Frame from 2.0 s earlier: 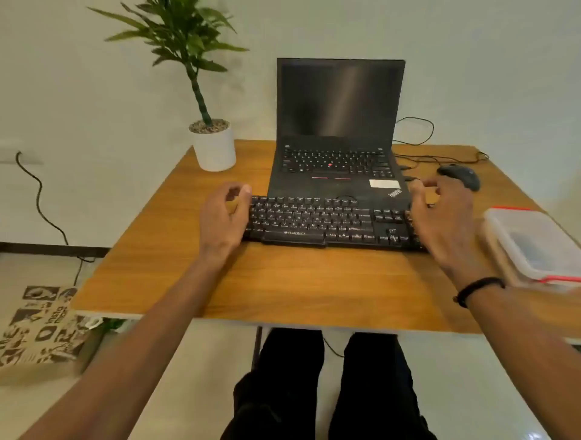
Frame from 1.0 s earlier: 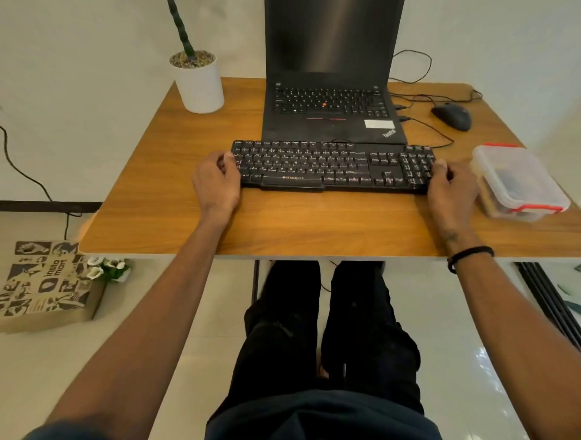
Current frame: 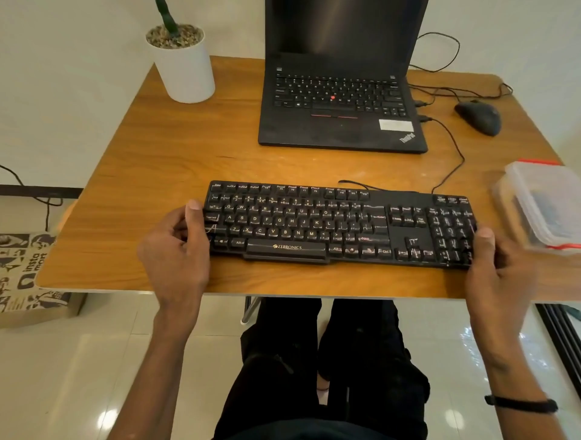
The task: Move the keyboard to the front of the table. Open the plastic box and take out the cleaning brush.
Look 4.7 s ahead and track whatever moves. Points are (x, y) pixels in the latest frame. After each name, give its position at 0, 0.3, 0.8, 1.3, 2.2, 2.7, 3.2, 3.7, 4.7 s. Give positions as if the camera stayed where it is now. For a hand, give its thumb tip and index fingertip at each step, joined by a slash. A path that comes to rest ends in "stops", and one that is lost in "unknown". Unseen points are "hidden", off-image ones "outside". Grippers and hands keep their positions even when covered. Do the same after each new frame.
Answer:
clear plastic box with red latches: (546, 210) (546, 210) (546, 210) (546, 210) (534, 216) (545, 221) (557, 221) stops
clear plastic lid: (554, 201) (554, 201) (554, 201) (554, 201) (543, 208) (554, 212) (564, 212) outside (506, 153)
black cleaning brush: hidden hidden (554, 212) (554, 212) (552, 218) (557, 222) (567, 223) stops
left hand: (191, 201)/(209, 220) (190, 200)/(208, 221) (222, 193)/(217, 186) (563, 147)/(547, 142) (516, 157)/(500, 177) (540, 155)/(524, 158) (557, 156)/(538, 164) (553, 53)/(563, 54) (552, 153)/(531, 166)
right hand: (492, 230)/(472, 255) (498, 227)/(467, 248) (533, 230)/(522, 221) outside outside outside outside outside outside

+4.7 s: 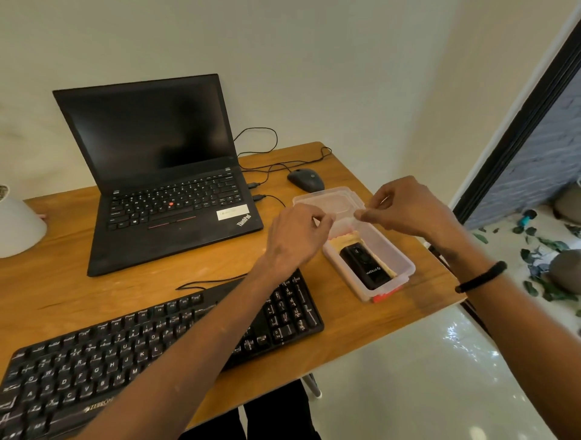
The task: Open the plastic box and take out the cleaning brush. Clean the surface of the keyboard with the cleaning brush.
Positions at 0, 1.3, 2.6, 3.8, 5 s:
black cleaning brush: (365, 266) (257, 255) (122, 371) (271, 309) (251, 253)
left hand: (332, 210)/(329, 222) (233, 239)/(240, 226) (106, 373)/(93, 345) (209, 391)/(194, 276) (246, 347)/(215, 264)
right hand: (355, 215)/(370, 213) (240, 269)/(262, 227) (135, 371)/(135, 340) (262, 312)/(288, 278) (256, 264)/(265, 224)

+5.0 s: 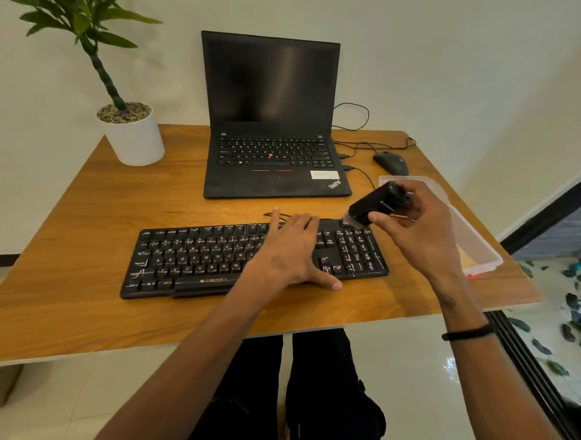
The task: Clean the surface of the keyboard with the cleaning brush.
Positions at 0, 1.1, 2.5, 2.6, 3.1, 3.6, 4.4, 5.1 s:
black cleaning brush: (375, 204) (361, 201) (365, 194) (347, 204) (348, 197) (353, 208) (359, 206) (382, 237)
right hand: (373, 215)/(390, 183) (358, 206)/(367, 171) (368, 203)/(358, 159) (351, 214)/(338, 169) (353, 205)/(339, 163) (355, 220)/(349, 177) (357, 217)/(353, 178) (388, 246)/(370, 203)

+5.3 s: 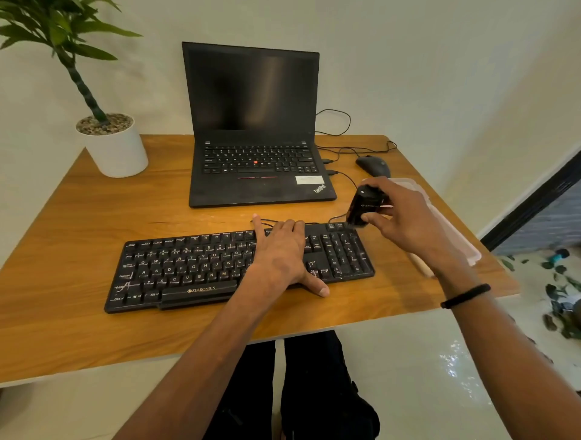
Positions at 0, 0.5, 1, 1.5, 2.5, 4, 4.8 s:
black cleaning brush: (364, 207) (385, 251) (376, 233) (364, 215) (347, 248) (407, 249) (321, 212)
left hand: (331, 291)/(300, 222) (330, 290)/(300, 220) (331, 290)/(300, 221) (332, 290)/(301, 221) (332, 291)/(300, 222) (330, 291)/(300, 221) (295, 294)/(260, 222)
right hand: (365, 218)/(362, 183) (388, 261)/(373, 220) (368, 235)/(374, 202) (354, 217)/(366, 184) (339, 254)/(348, 209) (392, 254)/(425, 225) (317, 222)/(326, 183)

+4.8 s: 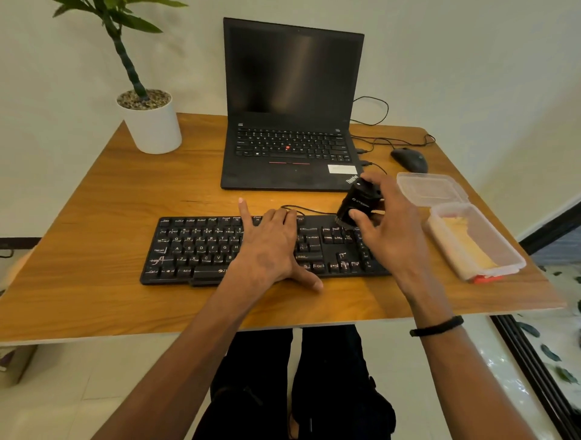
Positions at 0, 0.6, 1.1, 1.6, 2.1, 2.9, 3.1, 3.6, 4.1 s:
black cleaning brush: (358, 203) (370, 202) (361, 216) (341, 220) (335, 218) (347, 243) (370, 232) (365, 243) (375, 245)
right hand: (352, 213)/(366, 173) (355, 206)/(381, 174) (348, 220)/(372, 184) (330, 223)/(345, 184) (323, 213)/(336, 184) (339, 245)/(348, 206) (359, 237)/(377, 202) (357, 250)/(373, 214) (361, 244)/(368, 213)

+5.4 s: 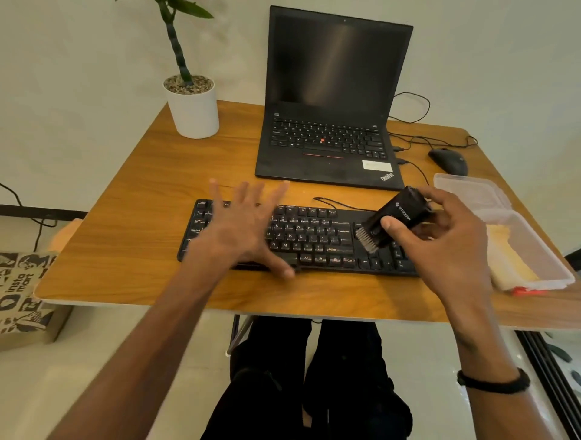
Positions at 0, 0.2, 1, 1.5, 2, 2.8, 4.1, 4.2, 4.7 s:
black cleaning brush: (393, 219) (383, 231) (345, 237) (261, 234) (268, 231) (245, 231) (195, 229) (206, 219) (219, 199)
left hand: (296, 274)/(284, 176) (224, 264)/(180, 178) (236, 266)/(193, 225) (231, 263)/(195, 228) (231, 262)/(197, 227) (231, 261)/(197, 228) (228, 260)/(181, 215) (232, 261)/(182, 214) (235, 264)/(181, 213)
right hand: (387, 217)/(420, 182) (377, 227)/(410, 195) (334, 241)/(371, 205) (251, 243)/(278, 204) (257, 240)/(285, 202) (236, 233)/(250, 187) (187, 239)/(201, 188) (200, 223)/(218, 175) (215, 204)/(219, 160)

